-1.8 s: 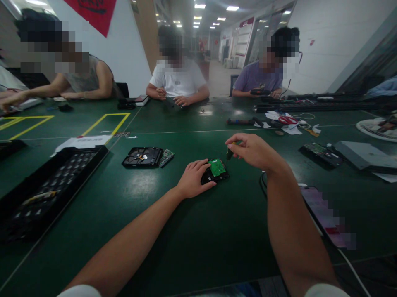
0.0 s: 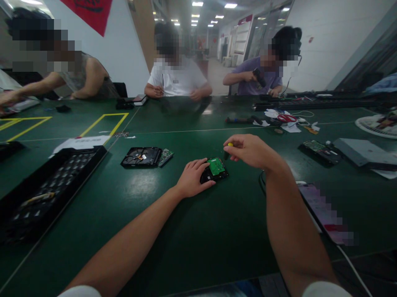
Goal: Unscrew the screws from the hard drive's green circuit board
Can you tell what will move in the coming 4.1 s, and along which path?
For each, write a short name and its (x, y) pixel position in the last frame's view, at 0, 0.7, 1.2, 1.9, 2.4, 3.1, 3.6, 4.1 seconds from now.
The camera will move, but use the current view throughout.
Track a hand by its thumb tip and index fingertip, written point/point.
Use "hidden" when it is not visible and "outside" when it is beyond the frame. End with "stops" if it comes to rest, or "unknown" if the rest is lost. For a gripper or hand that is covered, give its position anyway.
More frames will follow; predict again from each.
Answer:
right hand: (225, 149)/(224, 149) (228, 141)/(227, 147) (226, 151)/(226, 151) (226, 152)/(225, 150) (223, 147)/(231, 147) (226, 149)/(227, 150) (226, 152)/(226, 148) (224, 146)/(227, 147)

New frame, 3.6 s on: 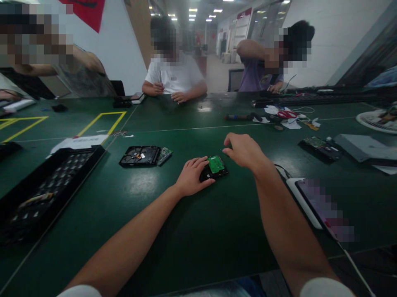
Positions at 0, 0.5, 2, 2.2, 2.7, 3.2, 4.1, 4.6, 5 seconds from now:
right hand: (226, 149)/(226, 145) (224, 143)/(227, 144) (226, 145)/(228, 137) (223, 143)/(228, 138) (228, 141)/(230, 138) (229, 138)/(226, 139) (230, 140)/(228, 142) stops

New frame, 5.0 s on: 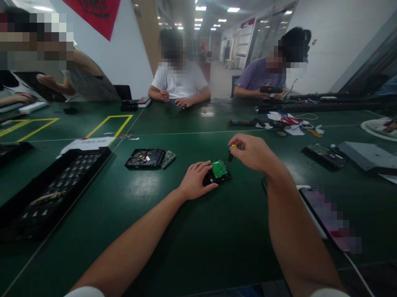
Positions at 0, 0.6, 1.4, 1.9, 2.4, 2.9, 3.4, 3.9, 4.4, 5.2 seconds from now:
right hand: (233, 148)/(230, 147) (227, 144)/(226, 144) (226, 143)/(224, 141) (227, 145)/(223, 143) (227, 145)/(223, 143) (224, 145)/(224, 146) stops

